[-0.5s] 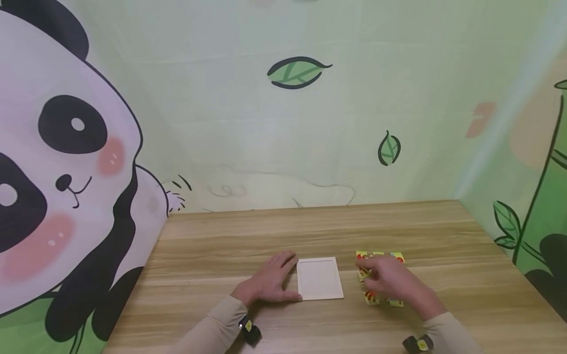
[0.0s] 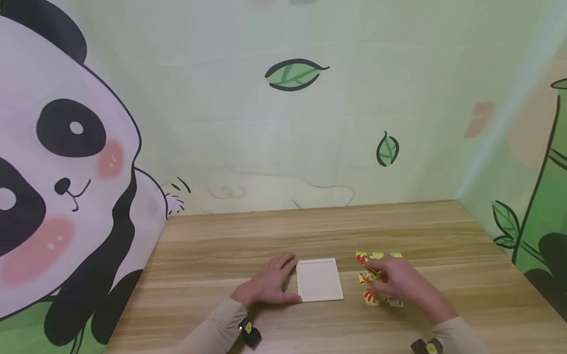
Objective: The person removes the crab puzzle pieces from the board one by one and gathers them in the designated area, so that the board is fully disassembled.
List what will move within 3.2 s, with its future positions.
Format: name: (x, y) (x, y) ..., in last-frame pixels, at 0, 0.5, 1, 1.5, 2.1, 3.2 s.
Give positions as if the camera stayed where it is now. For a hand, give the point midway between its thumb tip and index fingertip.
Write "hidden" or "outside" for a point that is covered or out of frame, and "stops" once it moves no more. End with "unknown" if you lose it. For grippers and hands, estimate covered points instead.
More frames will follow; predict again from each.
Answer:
small yellow crab puzzle piece: (375, 275) (383, 276) (393, 277) (403, 282) (412, 292) (414, 296)
right hand: (357, 268) (367, 268) (377, 269) (386, 275) (396, 282) (399, 288)

